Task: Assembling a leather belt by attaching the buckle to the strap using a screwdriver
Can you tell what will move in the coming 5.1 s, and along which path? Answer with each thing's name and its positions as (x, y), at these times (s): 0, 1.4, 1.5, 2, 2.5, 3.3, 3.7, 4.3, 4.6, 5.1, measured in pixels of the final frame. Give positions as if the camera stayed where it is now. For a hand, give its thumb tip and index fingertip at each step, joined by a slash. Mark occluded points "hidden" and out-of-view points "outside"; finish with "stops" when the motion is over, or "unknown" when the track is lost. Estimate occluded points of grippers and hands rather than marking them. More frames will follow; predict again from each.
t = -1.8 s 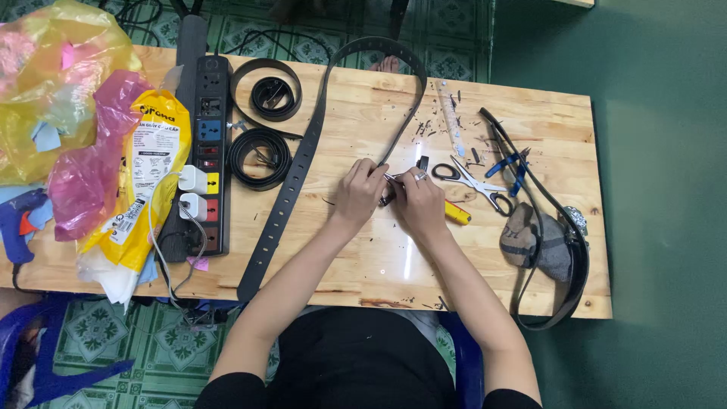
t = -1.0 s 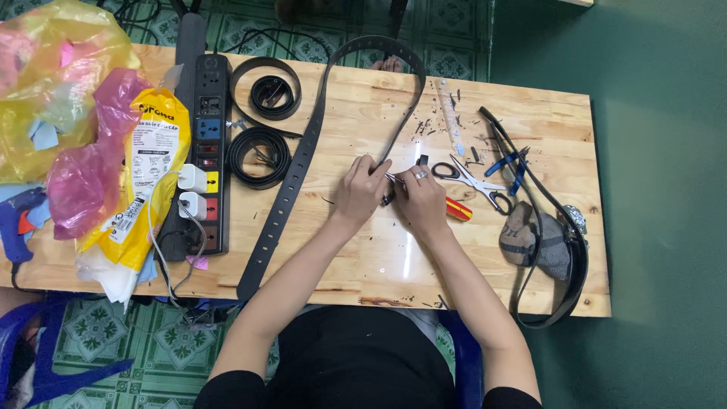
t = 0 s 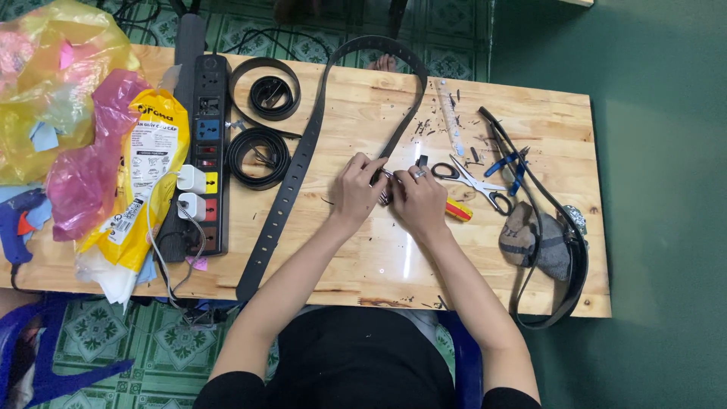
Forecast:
black leather belt with buckle: (326, 74) (323, 74) (323, 72) (322, 74) (317, 76) (313, 77) (311, 78) (311, 79) (314, 78) (322, 79)
yellow and red screwdriver: (444, 204) (445, 203) (446, 200) (445, 206) (450, 211) (457, 218) (455, 216) (433, 222) (431, 231) (514, 240)
left hand: (379, 174)/(385, 163) (376, 174)/(385, 167) (377, 175)/(385, 168) (376, 172)/(389, 167) (386, 183)/(396, 174) (379, 175)/(379, 182) (381, 175)/(386, 177) (385, 176)/(389, 178) (382, 175)/(388, 177) (378, 155)/(378, 152)
right hand: (393, 177)/(397, 177) (395, 178)/(394, 180) (395, 177)/(394, 179) (395, 182)/(393, 179) (394, 187)/(391, 185) (393, 188)/(396, 183) (391, 185)/(389, 185) (396, 187)/(396, 197) (397, 187)/(393, 196) (467, 171)/(466, 169)

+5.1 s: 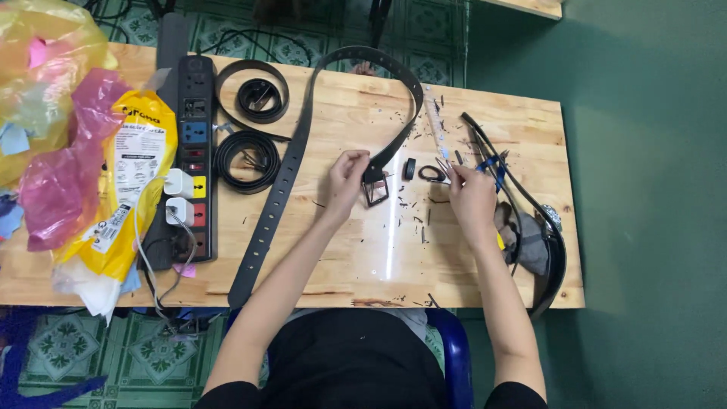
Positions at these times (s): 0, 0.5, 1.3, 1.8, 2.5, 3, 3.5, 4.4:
yellow and red screwdriver: (496, 236) (477, 215) (474, 220) (463, 207) stops
left hand: (367, 156)/(367, 153) (388, 175)/(384, 174) (386, 178)/(390, 171) (389, 188)/(394, 174) (393, 205)/(399, 169) (394, 193)/(394, 165) (397, 192)/(391, 164) (396, 193)/(385, 159)
right hand: (452, 171)/(450, 169) (441, 167)/(442, 167) (439, 179)/(438, 167) (393, 225)/(395, 200) (405, 209)/(401, 204) (405, 198)/(402, 195) (405, 191)/(401, 186) (396, 191)/(404, 177)

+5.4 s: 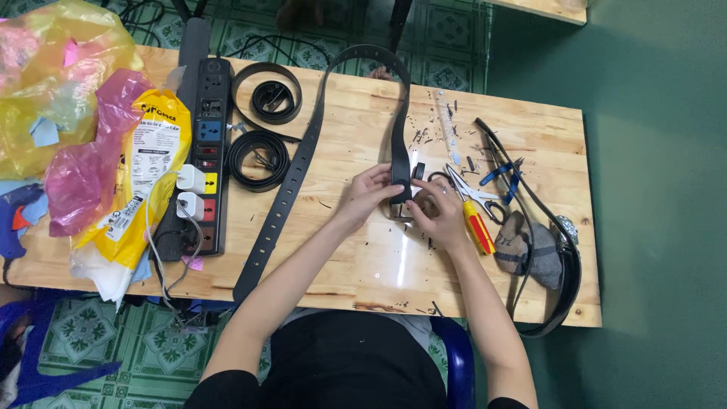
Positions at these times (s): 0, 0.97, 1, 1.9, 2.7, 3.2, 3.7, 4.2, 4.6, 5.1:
left hand: (406, 192)/(401, 165) (400, 182)/(393, 164) (399, 182)/(392, 165) (402, 182)/(393, 161) (400, 179)/(392, 159) (398, 190)/(403, 173) (401, 190)/(403, 171) (407, 196)/(406, 179) (408, 199)/(407, 183) (402, 192)/(397, 164)
right hand: (408, 200)/(412, 183) (401, 217)/(404, 204) (400, 219)/(402, 201) (413, 208)/(409, 202) (405, 211)/(404, 209) (410, 201)/(408, 207) (396, 207)/(408, 203) (401, 204)/(411, 196) (398, 210)/(422, 183) (399, 203)/(401, 196)

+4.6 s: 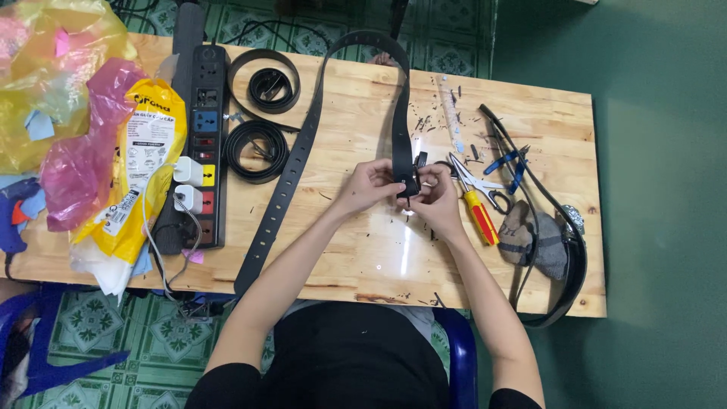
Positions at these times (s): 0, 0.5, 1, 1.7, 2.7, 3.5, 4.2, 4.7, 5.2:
left hand: (408, 190)/(406, 173) (401, 183)/(396, 154) (398, 188)/(396, 152) (401, 184)/(397, 154) (401, 191)/(401, 168) (405, 211)/(404, 187) (413, 206)/(412, 183) (412, 201)/(408, 178) (413, 194)/(407, 174)
right hand: (398, 201)/(421, 173) (399, 194)/(400, 187) (404, 201)/(403, 185) (407, 195)/(406, 188) (403, 200)/(402, 201) (418, 182)/(416, 180) (434, 170)/(432, 169) (416, 187)/(431, 158) (415, 184)/(429, 155)

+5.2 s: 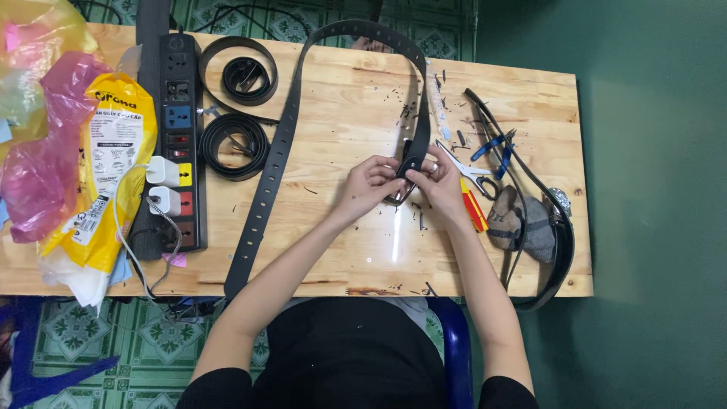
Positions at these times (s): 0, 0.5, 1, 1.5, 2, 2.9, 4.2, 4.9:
left hand: (402, 185)/(396, 164) (393, 179)/(392, 162) (395, 182)/(398, 164) (387, 161)/(384, 151) (391, 179)/(389, 153) (395, 178)/(394, 156) (399, 191)/(398, 163) (394, 185)/(396, 162)
right hand: (404, 174)/(417, 144) (395, 189)/(402, 158) (400, 189)/(410, 162) (392, 192)/(395, 179) (392, 191)/(397, 176) (396, 189)/(400, 176) (399, 191)/(407, 164) (404, 190)/(405, 162)

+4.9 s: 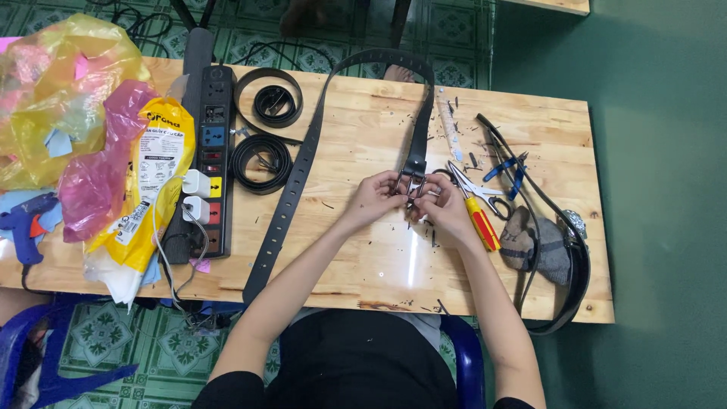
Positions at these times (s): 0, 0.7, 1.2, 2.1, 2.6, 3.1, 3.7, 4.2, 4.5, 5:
black leather belt with buckle: (325, 87) (325, 85) (326, 87) (326, 87) (325, 98) stops
left hand: (406, 201)/(408, 179) (408, 201)/(409, 179) (414, 211)/(420, 196) (410, 193)/(414, 179) (413, 195)/(408, 181) (410, 192)/(409, 175) (416, 199)/(411, 195) (416, 202)/(414, 198) (417, 202)/(419, 194) (420, 211)/(417, 173)
right hand: (415, 206)/(417, 179) (418, 196)/(419, 180) (430, 186)/(436, 157) (419, 192)/(414, 181) (414, 198)/(419, 189) (415, 199)/(421, 186) (421, 193)/(425, 190) (425, 196)/(424, 193) (431, 200)/(420, 193) (434, 198)/(427, 191)

